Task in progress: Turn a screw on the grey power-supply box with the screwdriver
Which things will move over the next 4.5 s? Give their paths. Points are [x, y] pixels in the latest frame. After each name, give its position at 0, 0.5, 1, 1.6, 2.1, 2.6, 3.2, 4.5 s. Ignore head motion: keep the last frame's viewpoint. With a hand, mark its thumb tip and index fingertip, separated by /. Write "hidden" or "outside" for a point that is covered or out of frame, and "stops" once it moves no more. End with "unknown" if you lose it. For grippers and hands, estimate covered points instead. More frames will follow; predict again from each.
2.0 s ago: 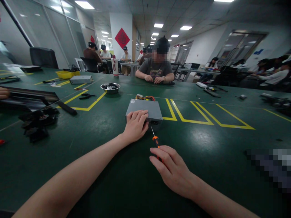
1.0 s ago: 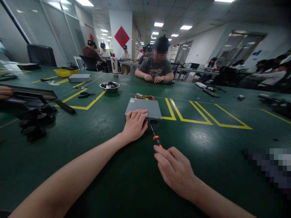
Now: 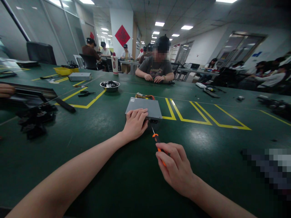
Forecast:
orange and black screwdriver: [156, 139] [157, 137] [158, 139] [157, 139] [156, 140] [158, 140] [160, 143] [166, 141]
right hand: [162, 156]/[156, 154] [161, 156]/[155, 153] [160, 156]/[156, 151] [159, 158]/[152, 155] [160, 156]/[151, 153] [163, 155]/[156, 148] [163, 160]/[158, 160] [165, 157]/[164, 157]

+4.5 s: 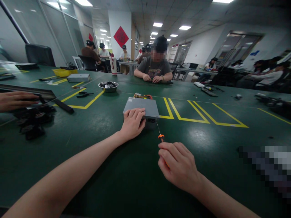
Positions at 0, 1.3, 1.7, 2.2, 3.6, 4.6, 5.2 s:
right hand: [161, 155]/[159, 154] [158, 156]/[158, 155] [164, 156]/[163, 155] [163, 155]/[159, 150] [166, 153]/[164, 151] [167, 156]/[165, 151] [165, 155]/[162, 154]

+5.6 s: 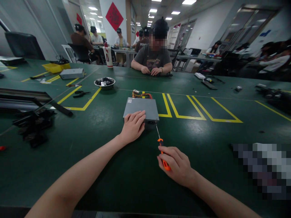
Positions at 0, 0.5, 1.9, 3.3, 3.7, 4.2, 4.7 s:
orange and black screwdriver: [161, 144] [160, 143] [153, 143] [151, 143] stops
right hand: [161, 159]/[159, 157] [161, 161]/[157, 157] [154, 159]/[151, 158] [149, 164]/[147, 157] stops

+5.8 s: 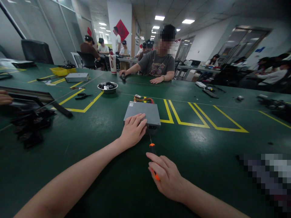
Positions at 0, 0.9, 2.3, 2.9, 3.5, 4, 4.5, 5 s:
orange and black screwdriver: [153, 148] [152, 148] [154, 147] [155, 147] [166, 149] [169, 148] [167, 148] [163, 150]
right hand: [155, 170]/[147, 166] [156, 172]/[149, 170] [155, 166]/[152, 166] [157, 167]/[153, 167] [170, 168]/[167, 172] [172, 166]/[170, 169] [168, 167]/[166, 169] [163, 176]/[158, 174]

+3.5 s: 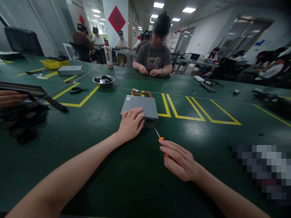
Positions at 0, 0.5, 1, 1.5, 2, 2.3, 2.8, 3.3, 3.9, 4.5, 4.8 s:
right hand: [166, 158]/[163, 162] [168, 156]/[166, 159] [164, 157]/[162, 159] [159, 166]/[154, 164] [160, 164]/[159, 159] [161, 168]/[156, 166] [160, 166]/[156, 163] [163, 161]/[160, 162] [163, 158]/[162, 160] [164, 157]/[161, 159] [163, 159]/[160, 160]

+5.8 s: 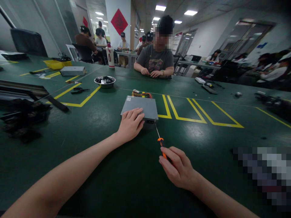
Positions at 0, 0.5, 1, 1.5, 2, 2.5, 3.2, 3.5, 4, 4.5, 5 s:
orange and black screwdriver: [161, 142] [162, 142] [162, 142] [163, 141] [162, 142] [163, 142] [161, 143] [161, 144] [152, 142] [148, 143] [146, 144]
right hand: [163, 162]/[160, 161] [164, 162]/[161, 162] [162, 161]/[159, 162] [164, 160]/[161, 161] [162, 160]/[161, 160] [163, 160]/[162, 159] [162, 161]/[159, 159] [162, 165]/[157, 164] [155, 163]/[150, 160] [145, 172]/[141, 158] [146, 171]/[142, 165]

